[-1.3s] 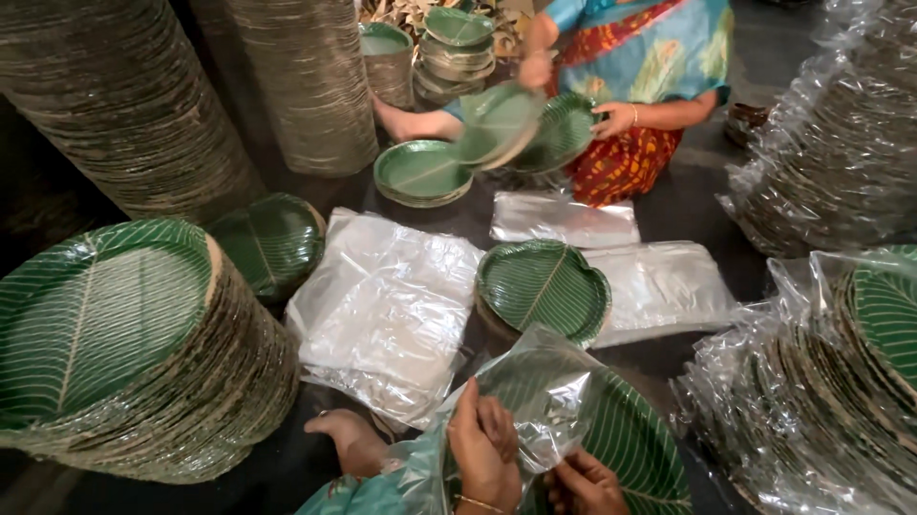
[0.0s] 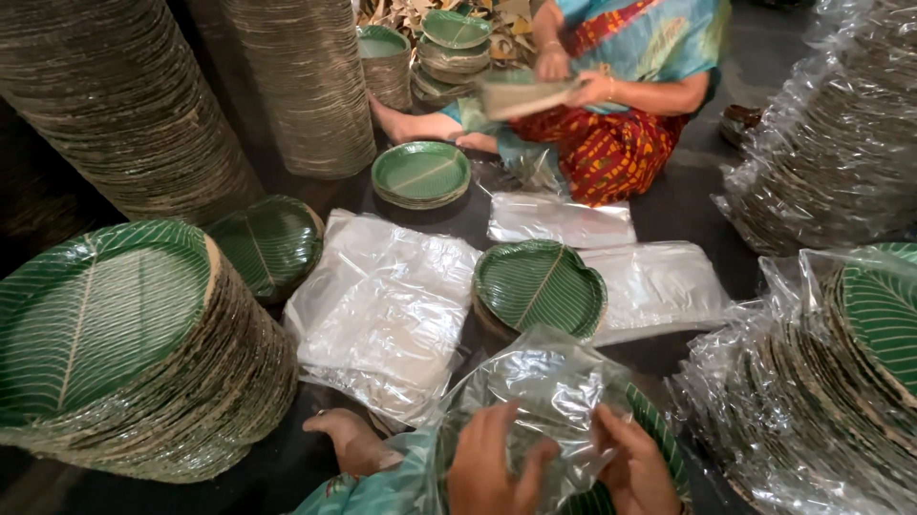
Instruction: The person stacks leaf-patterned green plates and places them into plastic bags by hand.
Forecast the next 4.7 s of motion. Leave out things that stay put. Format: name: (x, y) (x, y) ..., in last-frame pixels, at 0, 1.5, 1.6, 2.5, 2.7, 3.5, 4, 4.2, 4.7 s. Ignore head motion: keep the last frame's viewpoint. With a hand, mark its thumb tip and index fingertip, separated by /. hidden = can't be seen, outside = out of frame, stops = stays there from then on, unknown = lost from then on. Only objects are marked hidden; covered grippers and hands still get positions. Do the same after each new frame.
clear plastic bag: (533, 408) (474, 392) (484, 399) (506, 434) (510, 457) (445, 457) (506, 469) (479, 430) (439, 306)
right hand: (606, 417)/(597, 410) (538, 410)/(530, 401) (527, 428)/(520, 417) (528, 380)/(538, 371) (520, 392)/(523, 381) (568, 371)/(573, 348) (510, 353)/(502, 348) (491, 327)/(478, 312) (514, 295)/(489, 270)

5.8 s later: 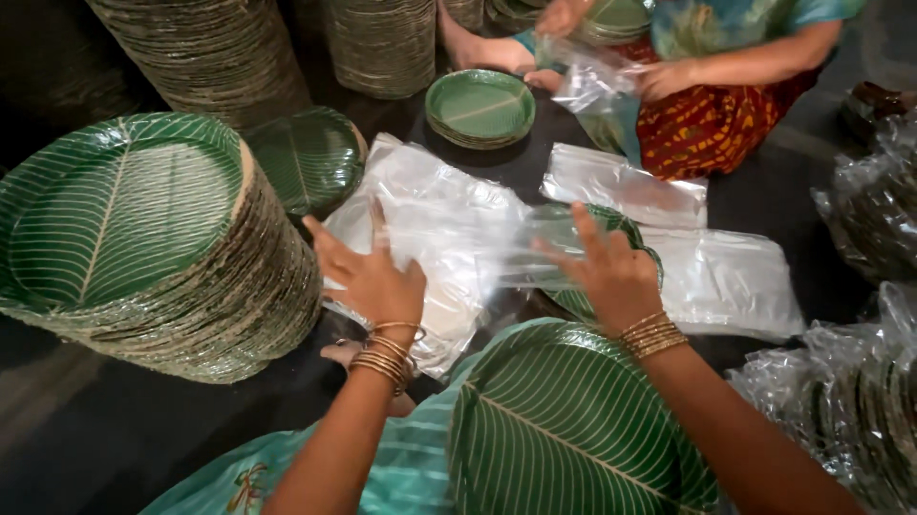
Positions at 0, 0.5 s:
clear plastic bag: (480, 246) (524, 280)
left hand: (408, 261)/(385, 225) (449, 318)/(439, 263)
right hand: (604, 252)/(537, 233) (634, 289)/(602, 264)

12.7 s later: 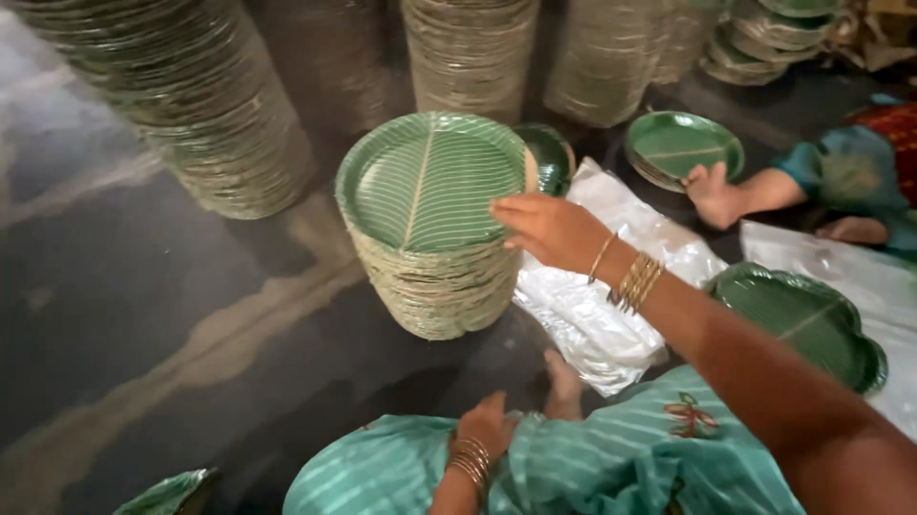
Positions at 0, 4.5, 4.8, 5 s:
stack of round green leaf-patterned plates: (434, 183) hidden (565, 426) (614, 443)
scalloped green leaf-shaped plate: (792, 326) (781, 324) (772, 323) (779, 325)
right hand: (508, 252)/(491, 217) (726, 369)/(731, 363) (735, 368)/(732, 360) (765, 347)/(765, 333)

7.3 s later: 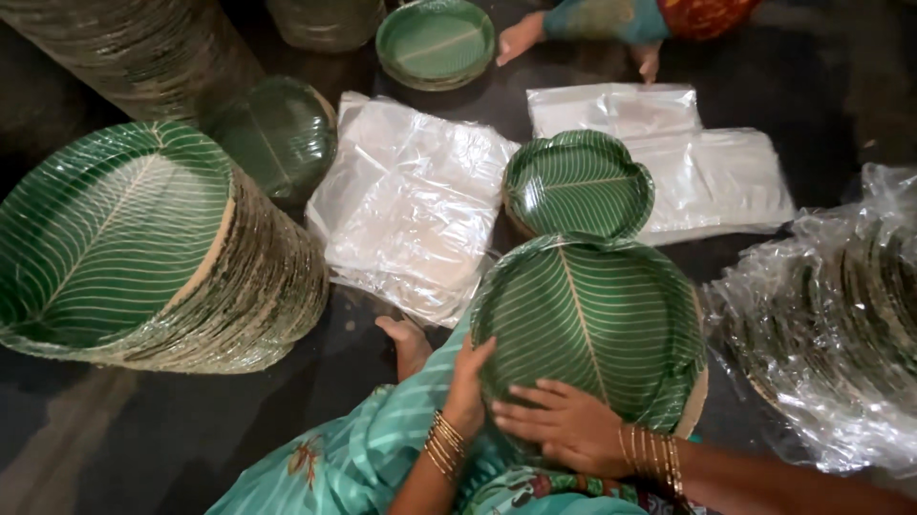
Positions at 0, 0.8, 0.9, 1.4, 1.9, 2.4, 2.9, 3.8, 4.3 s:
stack of round green leaf-patterned plates: (595, 360) (565, 362) (565, 361) (571, 360) (581, 361) (590, 360) (592, 358) (585, 372) (590, 363)
scalloped green leaf-shaped plate: (587, 336) (561, 329) (562, 329) (570, 343) (581, 344) (590, 350) (592, 348) (586, 363) (590, 354)
left hand: (487, 338)/(495, 321) (473, 347)/(467, 318) (473, 353)/(464, 324) (483, 376)/(465, 327) (486, 372)/(476, 333) (489, 352)/(483, 316) (496, 367)/(483, 323) (484, 354)/(473, 322) (495, 370)/(478, 338)
right hand: (540, 444)/(501, 410) (514, 420)/(485, 375) (502, 409)/(478, 360) (494, 370)/(473, 326) (504, 350)/(482, 308) (514, 322)/(507, 282) (515, 314)/(506, 278) (518, 329)/(502, 298) (521, 311)/(511, 277)

